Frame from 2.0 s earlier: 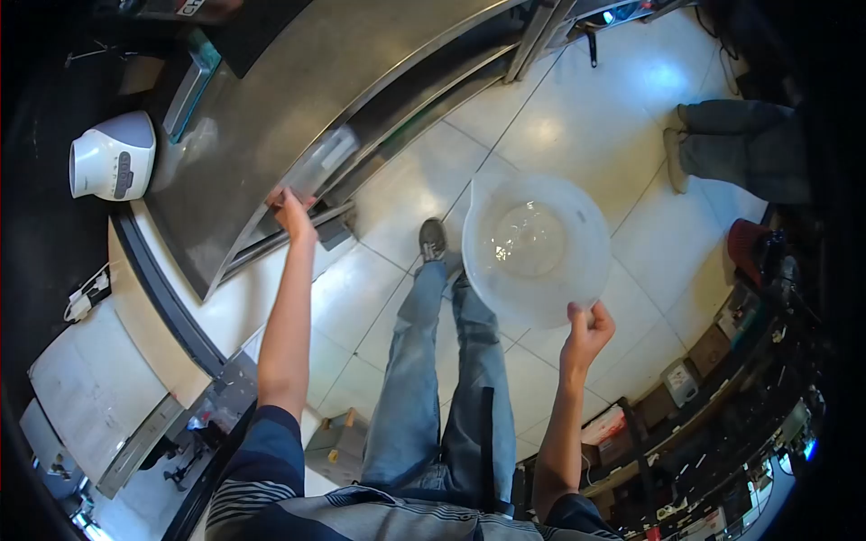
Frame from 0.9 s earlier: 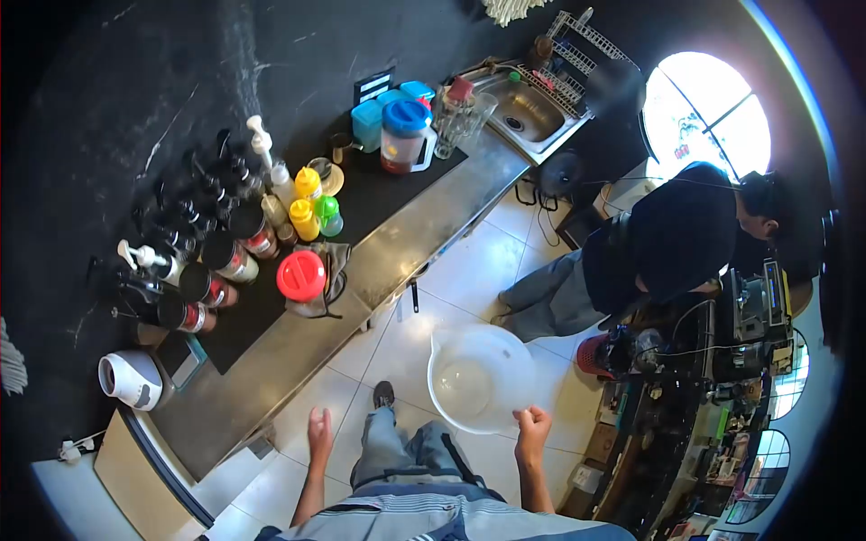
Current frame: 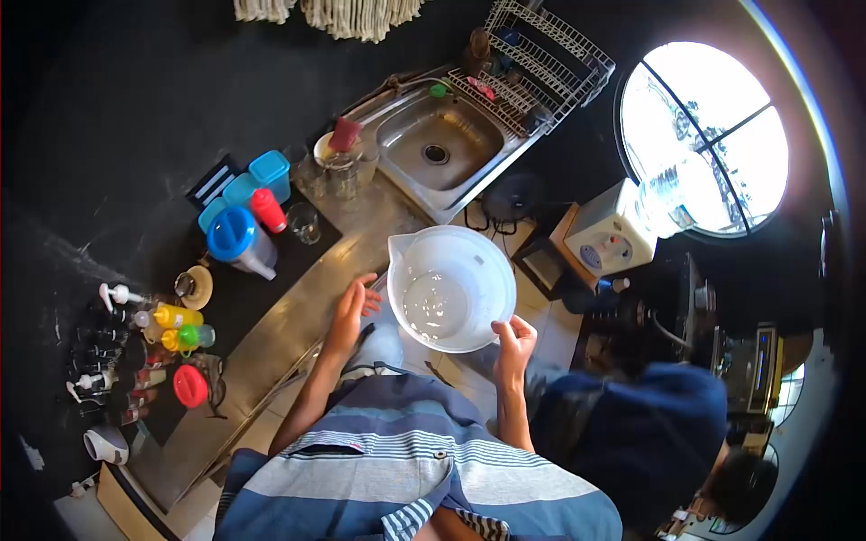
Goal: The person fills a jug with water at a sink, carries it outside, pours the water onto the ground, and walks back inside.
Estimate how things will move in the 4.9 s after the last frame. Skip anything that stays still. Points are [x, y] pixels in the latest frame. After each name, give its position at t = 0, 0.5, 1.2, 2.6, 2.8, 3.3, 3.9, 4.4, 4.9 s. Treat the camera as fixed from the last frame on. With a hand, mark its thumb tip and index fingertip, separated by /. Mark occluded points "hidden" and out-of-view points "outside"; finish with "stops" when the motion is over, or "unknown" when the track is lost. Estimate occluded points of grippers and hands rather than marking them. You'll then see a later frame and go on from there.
translucent plastic jug: [451, 288] [545, 135] [543, 71] [449, 94] stops
curved metal faucet: [388, 84] [388, 84] [424, 62] [406, 69] [410, 67] stops
left hand: [358, 284]/[375, 278] [453, 104]/[451, 110] [465, 67]/[465, 75] [439, 66]/[435, 71] [441, 64]/[436, 70] [444, 62]/[437, 70] [435, 61]/[423, 64] [471, 146]/[460, 152] [465, 145]/[451, 152]
right hand: [496, 322]/[499, 335] [571, 189]/[567, 189] [560, 107]/[555, 108] [401, 77]/[397, 92] [398, 81]/[394, 91] [434, 87]/[434, 86] [521, 166]/[515, 167] [524, 160]/[515, 160] [516, 164]/[512, 168]

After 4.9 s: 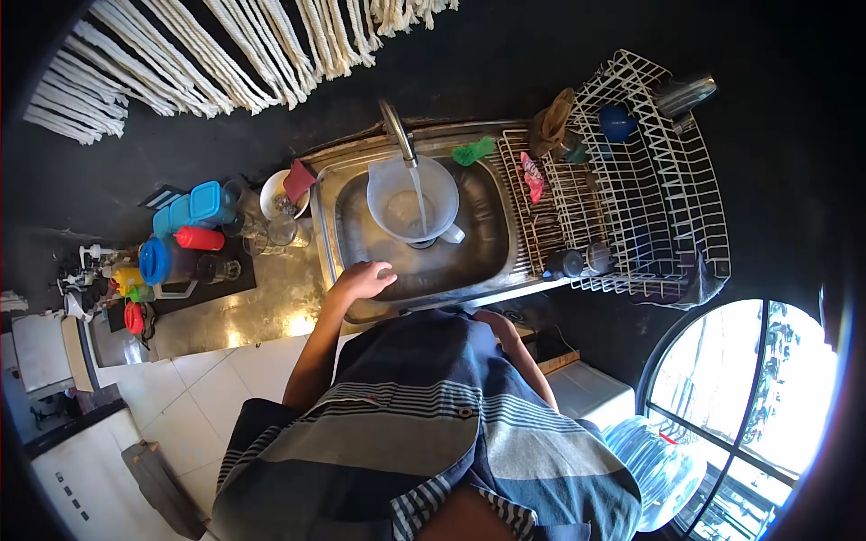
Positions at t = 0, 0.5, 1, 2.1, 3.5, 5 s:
translucent plastic jug: [413, 200] [413, 200] [415, 203] [429, 216] stops
left hand: [396, 279]/[387, 269] [392, 244]/[378, 216] [398, 250]/[382, 216] [406, 260]/[395, 226] [408, 260]/[399, 233] [401, 238]/[398, 233]
right hand: [478, 318]/[472, 317] [489, 319]/[492, 324] [444, 233]/[449, 229] [443, 257]/[447, 268] [446, 257]/[444, 259] [444, 254]/[444, 260]

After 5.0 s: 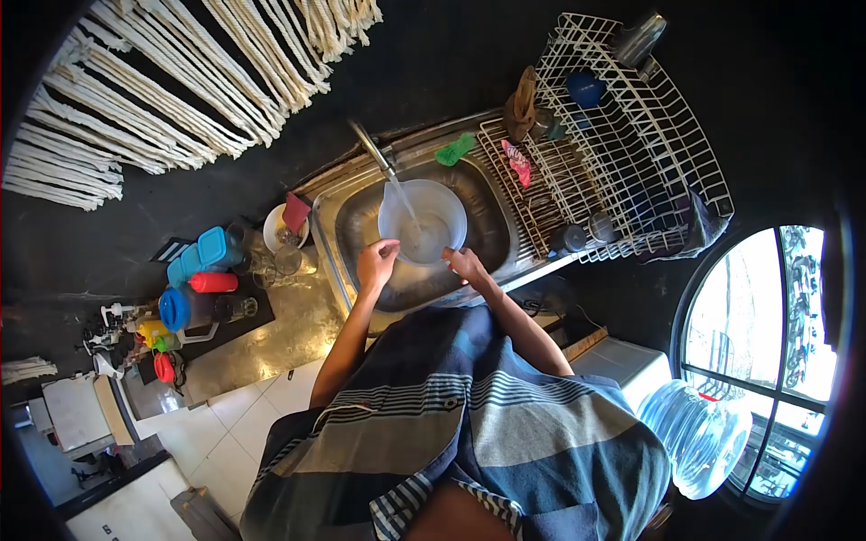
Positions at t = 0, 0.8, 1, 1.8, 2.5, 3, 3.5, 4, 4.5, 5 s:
left hand: [398, 246]/[395, 242] [415, 203]/[412, 203] [415, 197]/[411, 204] [413, 206]/[408, 213] [414, 202]/[409, 215] [415, 204]/[404, 211] [418, 213]/[413, 216] [423, 237]/[415, 240] stops

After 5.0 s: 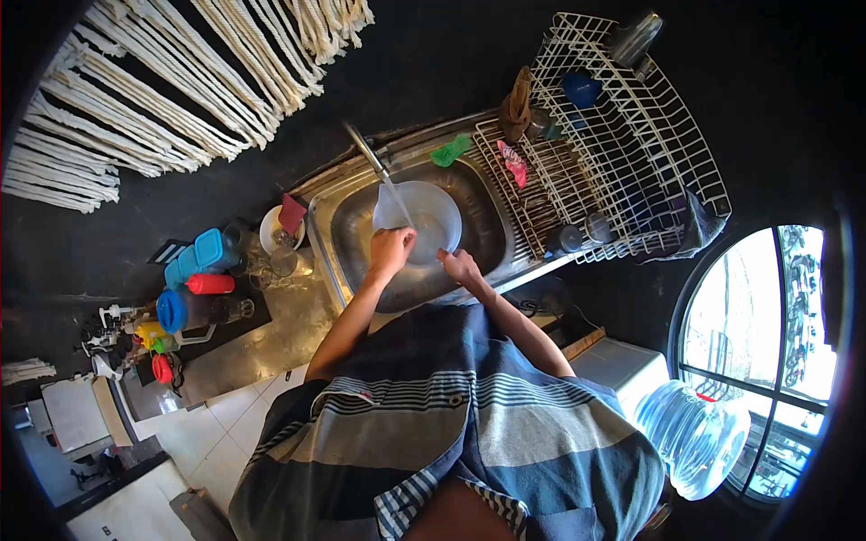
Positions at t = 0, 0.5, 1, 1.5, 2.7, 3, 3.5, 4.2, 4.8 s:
left hand: [415, 240]/[414, 236] [416, 242]/[415, 236] [413, 241]/[414, 235] [419, 245]/[418, 242] [420, 247]/[412, 251] [421, 251]/[412, 255] [422, 252]/[414, 249] [401, 203]/[414, 218] [407, 213]/[412, 220]
right hand: [439, 253]/[446, 262] [439, 252]/[446, 262] [438, 252]/[445, 262] [440, 252]/[445, 262] [444, 242]/[458, 230] [400, 210]/[404, 216] [395, 221]/[401, 212] [407, 199]/[405, 211] [403, 200]/[408, 206]

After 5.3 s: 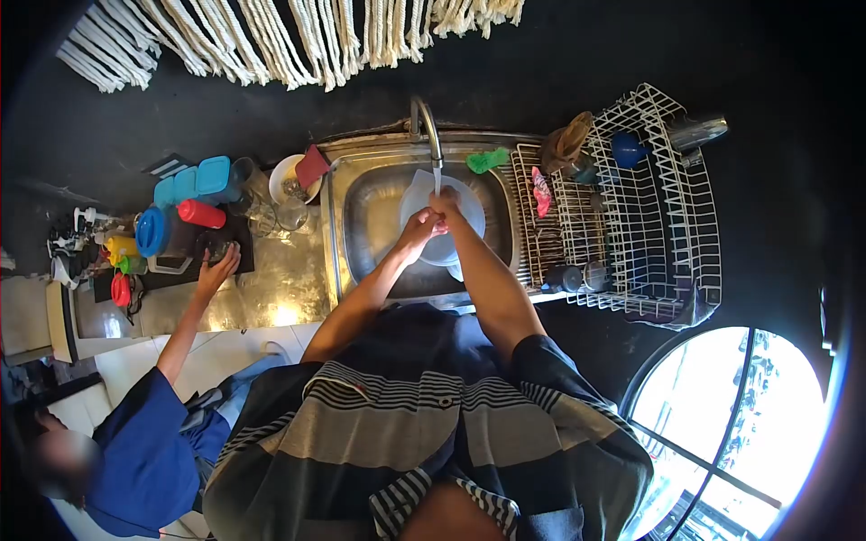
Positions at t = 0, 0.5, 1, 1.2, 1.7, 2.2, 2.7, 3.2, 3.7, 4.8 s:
left hand: [439, 213]/[444, 215] [446, 219]/[452, 224] [447, 220]/[451, 225] [447, 219]/[452, 224] [449, 214]/[452, 225] [450, 217]/[446, 225] [433, 227]/[429, 229] [432, 231]/[430, 231] [395, 246]/[391, 238] [409, 225]/[404, 208]
right hand: [428, 194]/[431, 196] [437, 199]/[437, 202] [436, 197]/[437, 199] [436, 196]/[437, 198] [430, 196]/[428, 202] [435, 200]/[431, 206] [440, 192]/[436, 208] [442, 213]/[447, 212] [483, 231]/[485, 232] [471, 246]/[483, 228]

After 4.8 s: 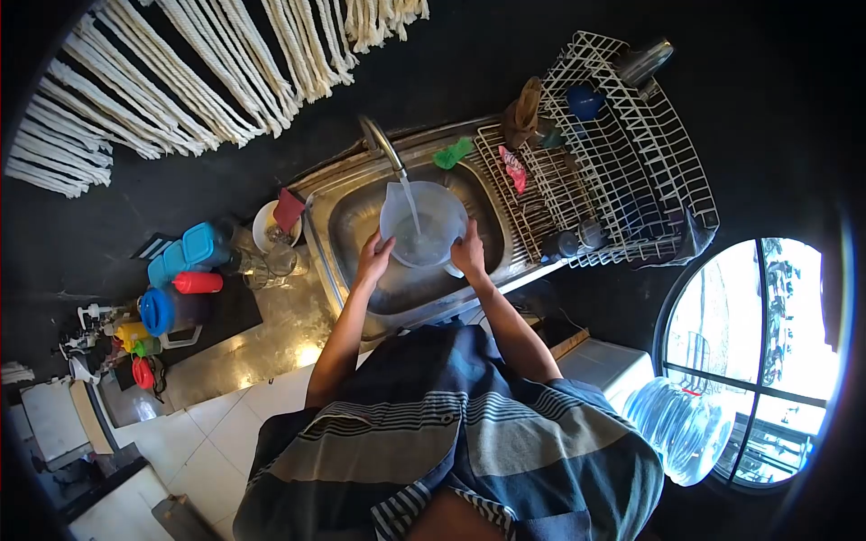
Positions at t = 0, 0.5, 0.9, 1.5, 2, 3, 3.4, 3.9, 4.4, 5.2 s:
left hand: [394, 239]/[385, 223] [393, 239]/[383, 223] [388, 238]/[380, 225] [387, 238]/[378, 227] [388, 238]/[380, 226] [469, 180]/[467, 176] [692, 461]/[659, 430] [728, 470]/[668, 480] [425, 241]/[425, 231] [417, 257]/[418, 246]
right hand: [460, 241]/[466, 221] [459, 241]/[466, 222] [459, 239]/[465, 220] [459, 240]/[465, 219] [459, 240]/[465, 217] [459, 239]/[465, 219] [459, 240]/[466, 218] [458, 239]/[467, 217] [425, 245]/[424, 241] [423, 258]/[425, 256]

